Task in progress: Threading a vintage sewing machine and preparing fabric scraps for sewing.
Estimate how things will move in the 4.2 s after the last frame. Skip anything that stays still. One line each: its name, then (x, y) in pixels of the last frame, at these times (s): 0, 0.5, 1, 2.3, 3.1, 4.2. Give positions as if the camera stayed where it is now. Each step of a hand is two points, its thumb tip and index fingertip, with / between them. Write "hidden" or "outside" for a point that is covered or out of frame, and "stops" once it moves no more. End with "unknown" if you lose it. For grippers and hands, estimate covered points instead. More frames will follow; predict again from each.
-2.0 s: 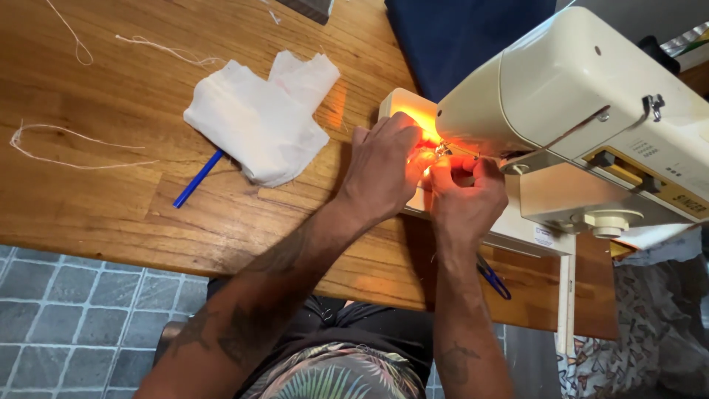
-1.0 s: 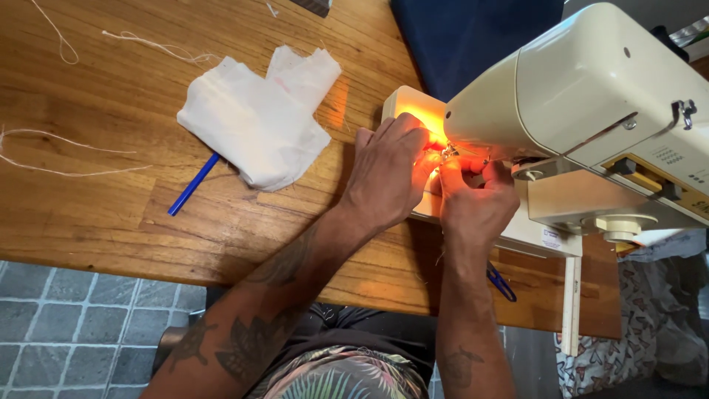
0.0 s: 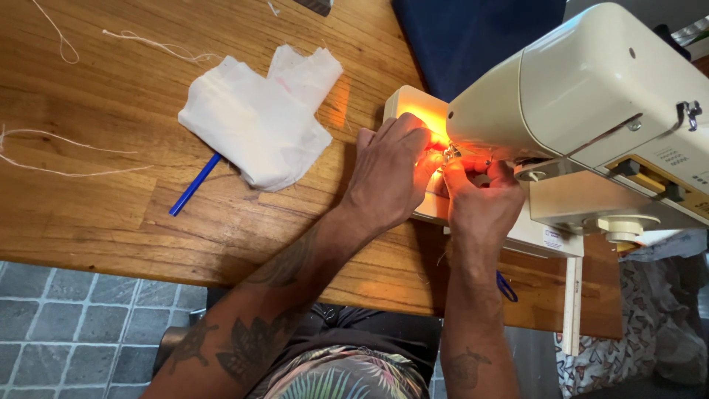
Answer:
left hand: (440, 160)/(424, 161) (440, 160)/(421, 161) (441, 159)/(422, 160) (439, 156)/(427, 156) (438, 156)/(428, 160) (443, 177)/(428, 170)
right hand: (442, 169)/(445, 176) (451, 167)/(455, 173) (447, 166)/(453, 173) (447, 165)/(458, 173) (447, 154)/(459, 164) (452, 179)/(469, 183)

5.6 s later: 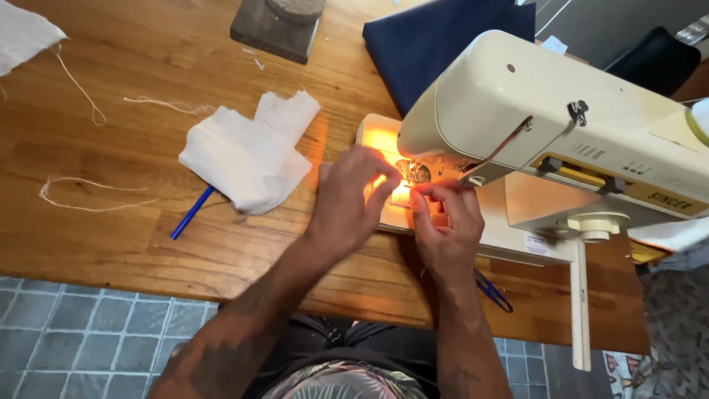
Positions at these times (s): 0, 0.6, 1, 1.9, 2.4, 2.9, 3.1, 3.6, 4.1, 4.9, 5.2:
white sewing machine thread: (407, 185) (415, 196) (407, 194) (412, 178) (408, 174) (407, 174) (407, 174) (407, 173) (405, 170) (413, 170) (416, 170)
left hand: (399, 184)/(395, 180) (398, 233)/(416, 227) (406, 196)/(404, 192) (389, 181)/(386, 188) (386, 177)/(383, 184) (385, 178)/(382, 184) (384, 178)/(382, 184) (384, 177)/(380, 183) (390, 177)/(387, 177) (411, 168)/(390, 170) (418, 172)/(399, 163)
right hand: (415, 192)/(421, 189) (415, 198)/(421, 194) (410, 197)/(417, 194) (425, 178)/(435, 181) (430, 179)/(435, 182) (427, 183)/(432, 184) (430, 181)/(434, 181) (427, 179)/(432, 178) (420, 171)/(426, 174) (418, 189)/(426, 185) (416, 191)/(429, 180)

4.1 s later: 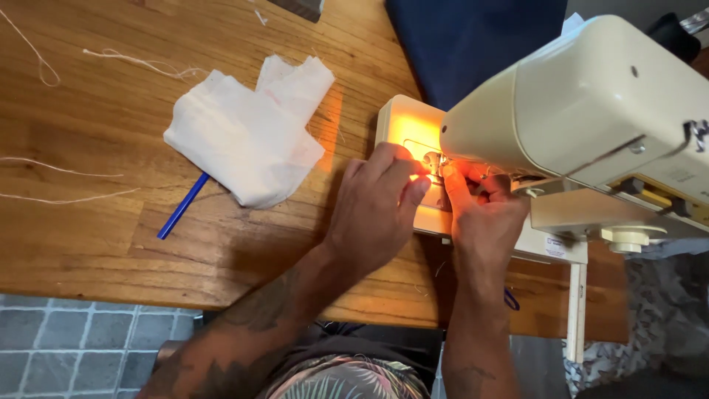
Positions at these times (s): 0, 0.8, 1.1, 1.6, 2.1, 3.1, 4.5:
white fabric scrap: (248, 132) (248, 132) (248, 132) (248, 132) (248, 132) (248, 132) (482, 345)
white sewing machine thread: (438, 170) (441, 166) (446, 168) (435, 154) (430, 162) (450, 157) hidden
left hand: (428, 181)/(420, 177) (439, 164)/(412, 163) (447, 170)/(425, 157) (400, 133)/(397, 130) (413, 171)/(403, 166) (426, 177)/(421, 147) outside
right hand: (450, 170)/(455, 172) (446, 189)/(453, 185) (445, 192)/(460, 181) (482, 198)/(483, 177) (479, 197)/(477, 181) (477, 202)/(469, 190) outside/(472, 298)

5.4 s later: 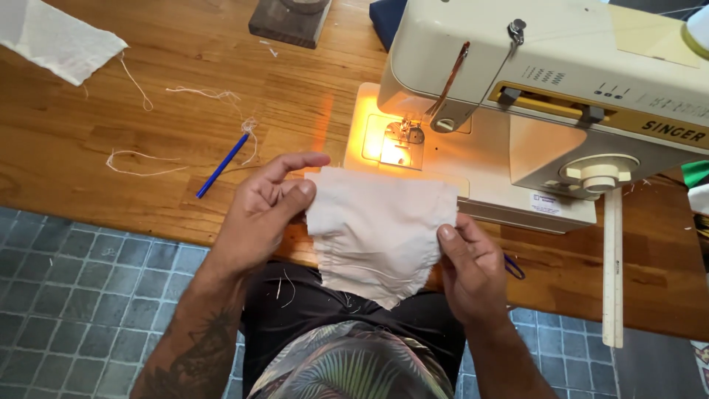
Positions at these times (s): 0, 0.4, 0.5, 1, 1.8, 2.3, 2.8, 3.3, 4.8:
white fabric scrap: (379, 231) (370, 223) (361, 217) (357, 205) (357, 203) (356, 201) (361, 205) (357, 225) (429, 259)
left hand: (306, 188)/(317, 162) (325, 185)/(321, 144) (321, 169)/(318, 134) (313, 142)/(317, 122) (311, 136)/(317, 118) (312, 136)/(318, 120) (313, 138)/(319, 123) (370, 176)/(386, 157) (308, 172)/(311, 191)
right hand: (444, 229)/(434, 212) (425, 216)/(424, 210) (413, 208)/(432, 195) (414, 185)/(415, 169) (425, 203)/(418, 167) (428, 204)/(425, 167) (439, 202)/(440, 175) (372, 228)/(422, 143) (571, 279)/(561, 290)

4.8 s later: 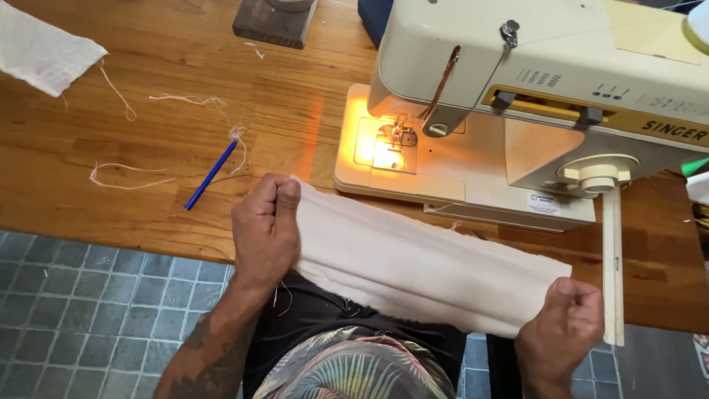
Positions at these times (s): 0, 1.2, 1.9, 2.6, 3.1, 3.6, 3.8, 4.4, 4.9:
white fabric scrap: (421, 266) (364, 239) (338, 223) (357, 232) (357, 228) (359, 230) stops
left hand: (292, 182)/(297, 200) (383, 144)/(349, 74) (329, 131)/(311, 99) (387, 179)/(388, 145) (388, 180)/(392, 150) (389, 180)/(392, 150) (388, 181)/(392, 151) (389, 188)/(395, 154) (388, 189)/(392, 154)
right hand: (567, 279)/(557, 290) (375, 191)/(379, 158) (371, 196)/(393, 154) (444, 144)/(452, 142) (437, 143)/(445, 144) (429, 147)/(435, 149) (435, 142)/(440, 146) (487, 90)/(508, 103) (501, 95)/(512, 115)

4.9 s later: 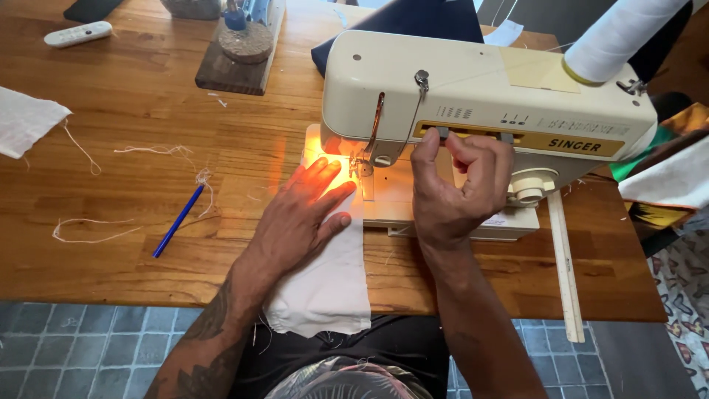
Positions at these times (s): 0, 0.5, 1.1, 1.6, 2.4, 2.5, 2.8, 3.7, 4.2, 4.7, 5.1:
white fabric scrap: (330, 264) (320, 260) (322, 258) (323, 257) (322, 255) (323, 255) (322, 251) (323, 248) (312, 237) (317, 236) (317, 243)
left hand: (355, 218)/(356, 185) (345, 207)/(346, 178) (344, 207)/(346, 172) (343, 207)/(347, 172) (344, 203)/(348, 167) (344, 202)/(347, 166) (345, 200)/(347, 162) (342, 192)/(341, 155) (292, 67)/(366, 93) (303, 54)/(366, 62) (335, 164)/(316, 151)
right hand: (436, 129)/(447, 145) (361, 224)/(354, 193) (368, 230)/(357, 192) (364, 231)/(356, 193) (336, 235)/(357, 191) (338, 235)/(356, 192) (339, 234)/(357, 194) (342, 237)/(360, 194) (348, 234)/(362, 201) (350, 231)/(361, 199) (338, 242)/(348, 204)

